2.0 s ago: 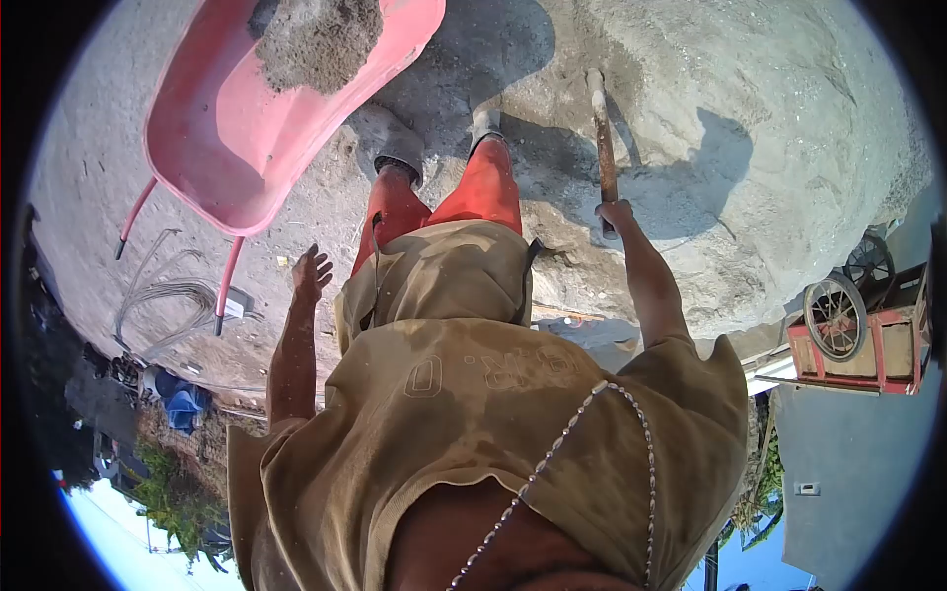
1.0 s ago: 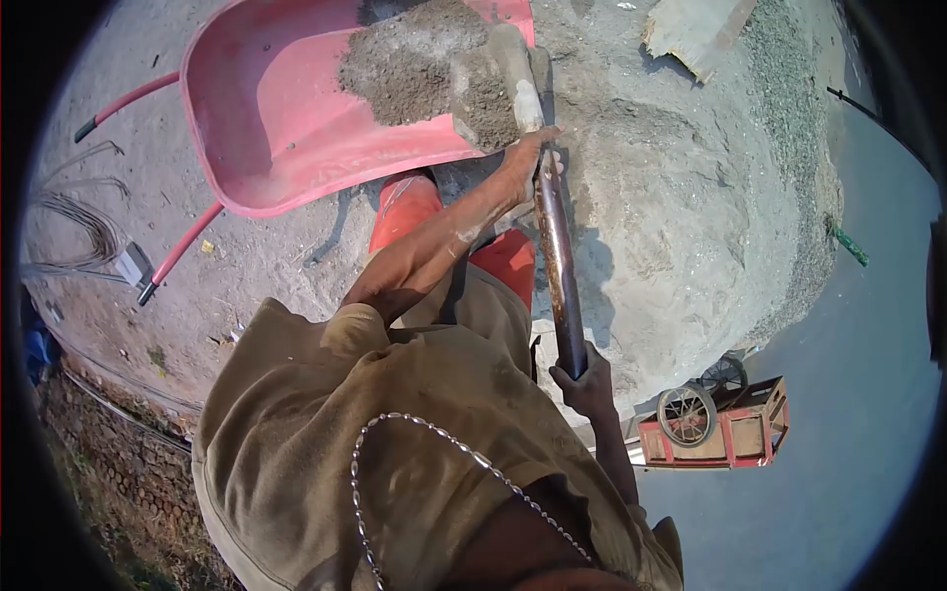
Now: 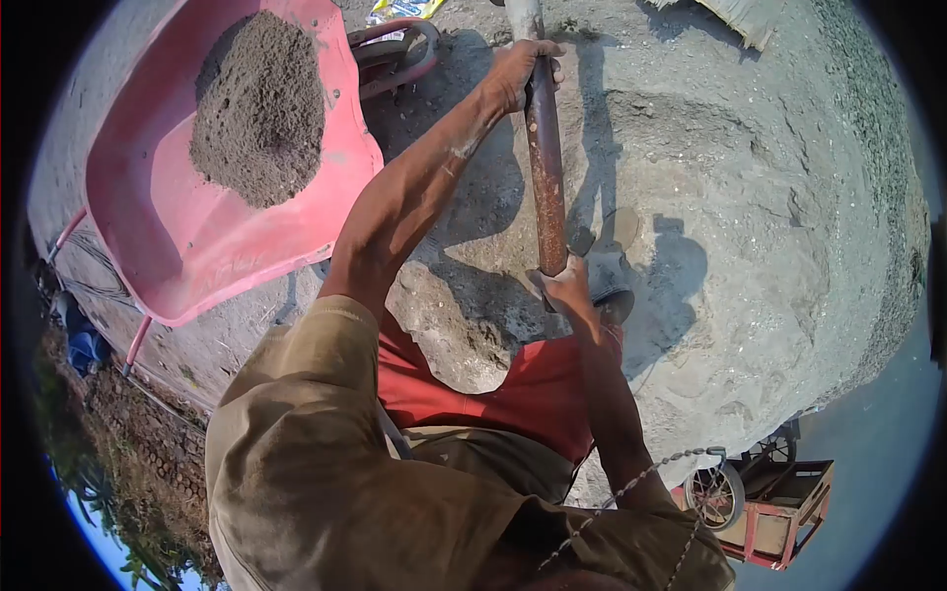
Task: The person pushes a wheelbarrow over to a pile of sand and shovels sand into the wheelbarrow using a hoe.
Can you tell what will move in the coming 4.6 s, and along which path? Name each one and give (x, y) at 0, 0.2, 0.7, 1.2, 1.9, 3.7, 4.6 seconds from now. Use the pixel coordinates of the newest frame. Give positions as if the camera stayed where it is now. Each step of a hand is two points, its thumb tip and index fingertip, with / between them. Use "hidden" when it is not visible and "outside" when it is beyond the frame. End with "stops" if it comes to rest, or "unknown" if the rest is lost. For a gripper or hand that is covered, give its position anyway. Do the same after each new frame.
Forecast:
long-handled hoe with metal blade: (540, 103) (532, 116) (518, 138) (495, 290) (414, 477) (451, 110) (468, 350)

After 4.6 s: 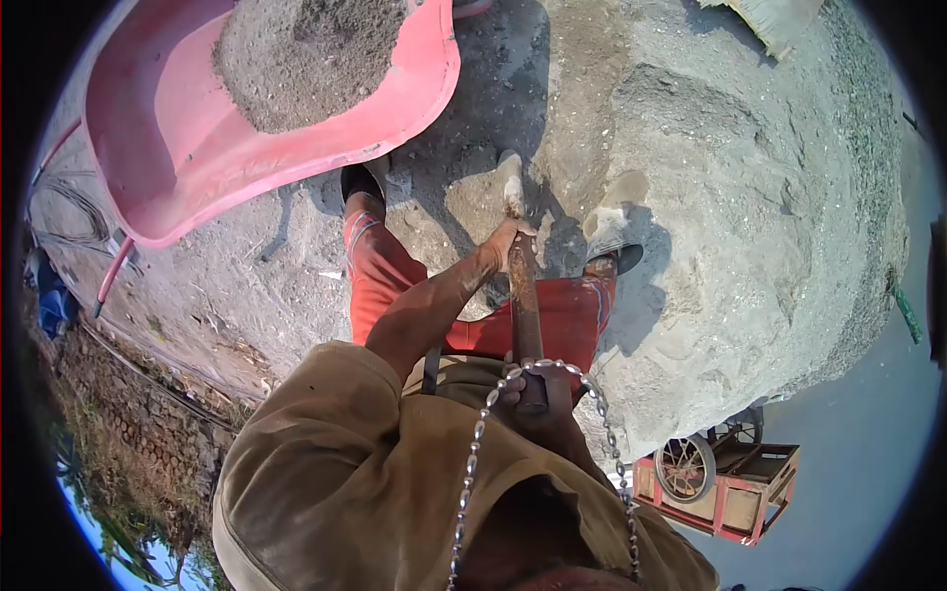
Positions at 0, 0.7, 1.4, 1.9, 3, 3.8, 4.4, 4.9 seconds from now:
long-handled hoe with metal blade: (519, 259) (276, 583) (583, 10) (587, 31) (555, 287) (308, 163) (574, 137) (509, 183)
left hand: (532, 229)/(530, 237) (261, 367)/(290, 335) (662, 7)/(656, 21) (605, 13)/(594, 19) (565, 237)/(563, 245) (290, 222)/(294, 224) (599, 128)/(590, 133) (516, 175)/(504, 172)
right hand: (528, 360)/(515, 357) outside (571, 312)/(598, 278) (573, 95)/(567, 96) (564, 444)/(563, 436) (431, 312)/(446, 299) (496, 269)/(510, 264) (477, 288)/(478, 285)

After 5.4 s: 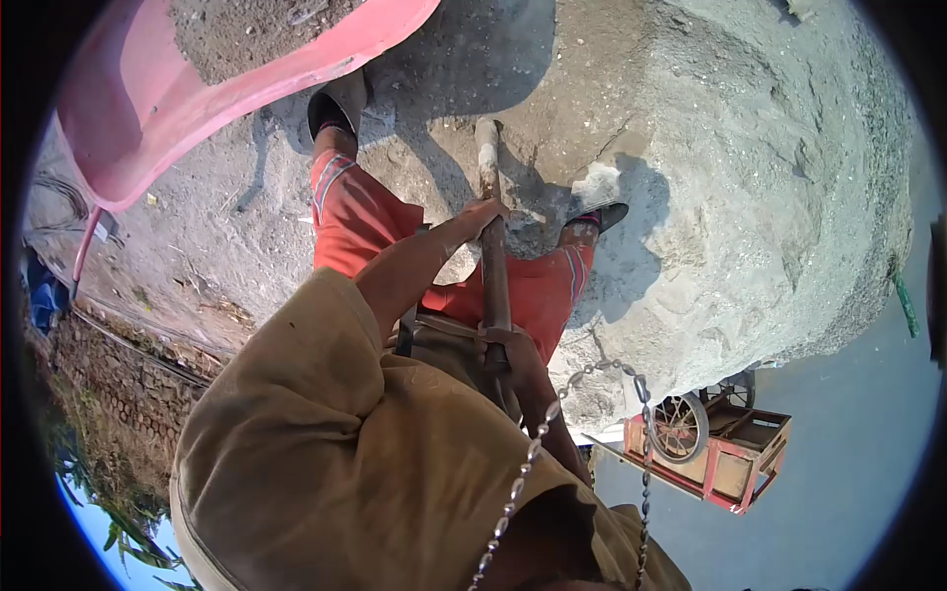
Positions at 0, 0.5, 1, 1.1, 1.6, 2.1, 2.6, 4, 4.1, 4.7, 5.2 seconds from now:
long-handled hoe with metal blade: (493, 229) (467, 347) (132, 148) (135, 110) (670, 163) (471, 57) (450, 171) (158, 149) (124, 191) (500, 274) (290, 177)
left hand: (505, 208)/(503, 214) (550, 224)/(555, 233) (57, 185)/(66, 177) (63, 190)/(72, 178) (691, 210)/(681, 201) (499, 45)/(487, 55) (467, 166)/(460, 176) (136, 213)/(157, 210) (125, 318)/(142, 304) (521, 267)/(523, 276) (262, 175)/(271, 168)
right hand: (482, 333)/(481, 328) outside/(484, 581) (427, 399)/(436, 370) (398, 311)/(405, 295) (531, 344)/(549, 337) (418, 165)/(425, 168) (421, 294)/(429, 292) (398, 288)/(416, 260) (392, 292)/(414, 258) (596, 416)/(608, 399) (381, 163)/(367, 147)

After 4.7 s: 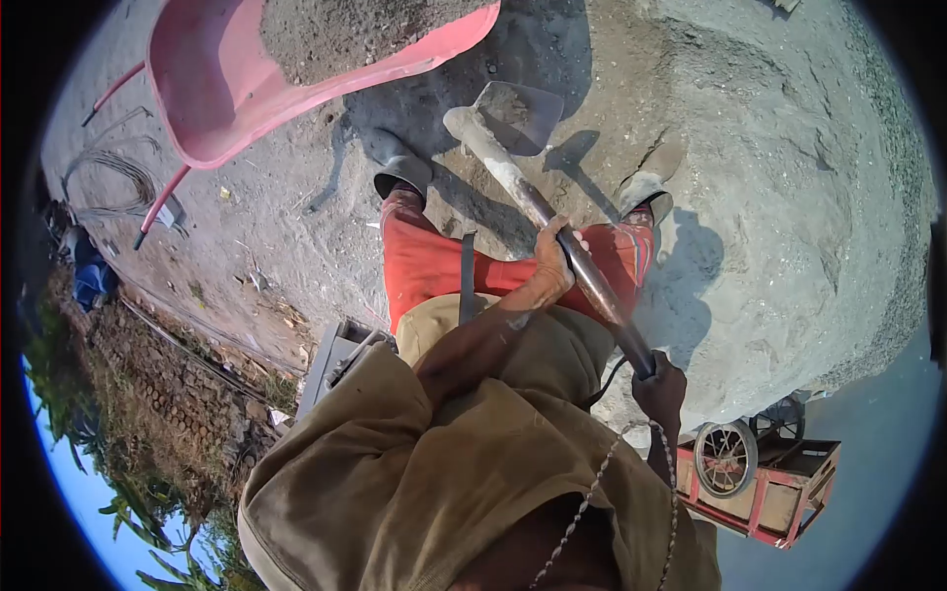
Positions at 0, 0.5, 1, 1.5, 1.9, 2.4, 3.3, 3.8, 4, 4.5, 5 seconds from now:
long-handled hoe with metal blade: (547, 222) (373, 156) (396, 118) (496, 171) (487, 166) (444, 103) (500, 142) (554, 120) (560, 89) (554, 204) (293, 375)
left hand: (565, 212)/(567, 223) (346, 158)/(355, 154) (368, 116)/(372, 116) (504, 163)/(505, 165) (482, 164)/(482, 165) (397, 109)/(399, 107) (508, 140)/(507, 144) (563, 119)/(563, 121) (570, 80)/(565, 84) (564, 188)/(563, 195) (316, 243)/(327, 240)
right hand: (641, 373)/(651, 355) (452, 143)/(441, 130) (449, 107)/(444, 104) (592, 233)/(588, 210) (588, 198)/(581, 179) (505, 76)/(506, 70) (568, 237)/(573, 224) (563, 238)/(571, 228) (550, 190)/(548, 188) (557, 277)/(554, 277) (341, 563)/(339, 550)

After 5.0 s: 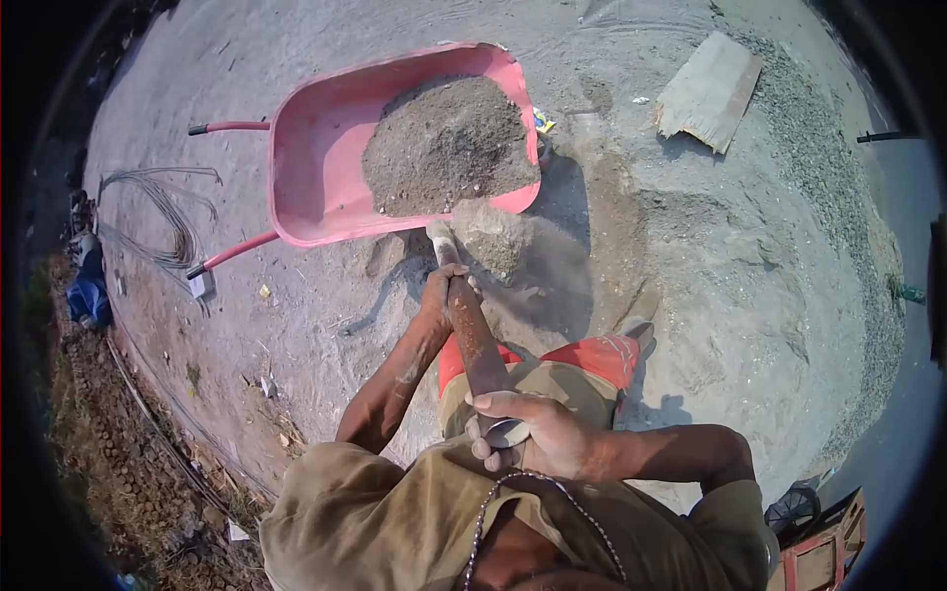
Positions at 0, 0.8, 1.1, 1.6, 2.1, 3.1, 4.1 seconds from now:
long-handled hoe with metal blade: (463, 303) (496, 217) (604, 236) (582, 215) (575, 339) (433, 156) (579, 216)
left hand: (463, 268)/(465, 272) (552, 250)/(553, 253) (622, 256)/(621, 262) (585, 227)/(579, 233) (581, 365)/(572, 365) (454, 142)/(454, 148) (584, 213)/(580, 216)
right hand: (483, 410)/(472, 420) (566, 357)/(576, 341) (595, 378)/(608, 369) (573, 252)/(570, 257) (576, 359)/(572, 362) (483, 316)/(479, 300) (556, 255)/(555, 259)

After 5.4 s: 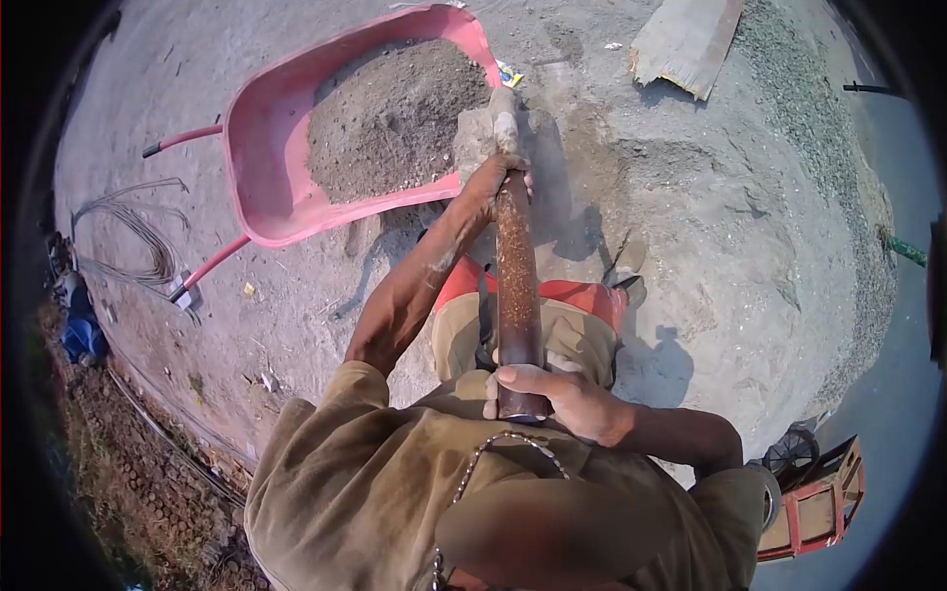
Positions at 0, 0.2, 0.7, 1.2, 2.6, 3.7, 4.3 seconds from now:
long-handled hoe with metal blade: (512, 214) (468, 163) (410, 122) (657, 150) (461, 165) (599, 214) (578, 295)
left hand: (528, 164)/(528, 166) (472, 128)/(468, 131) (462, 124)/(456, 114) (667, 147)/(664, 149) (472, 139)/(470, 143) (606, 219)/(603, 226) (585, 303)/(584, 308)
right hand: (509, 368)/(497, 375) (517, 365)/(504, 337) (501, 262)/(508, 244) (624, 223)/(631, 225) (593, 372)/(588, 346) (586, 268)/(588, 271) (582, 324)/(582, 327)

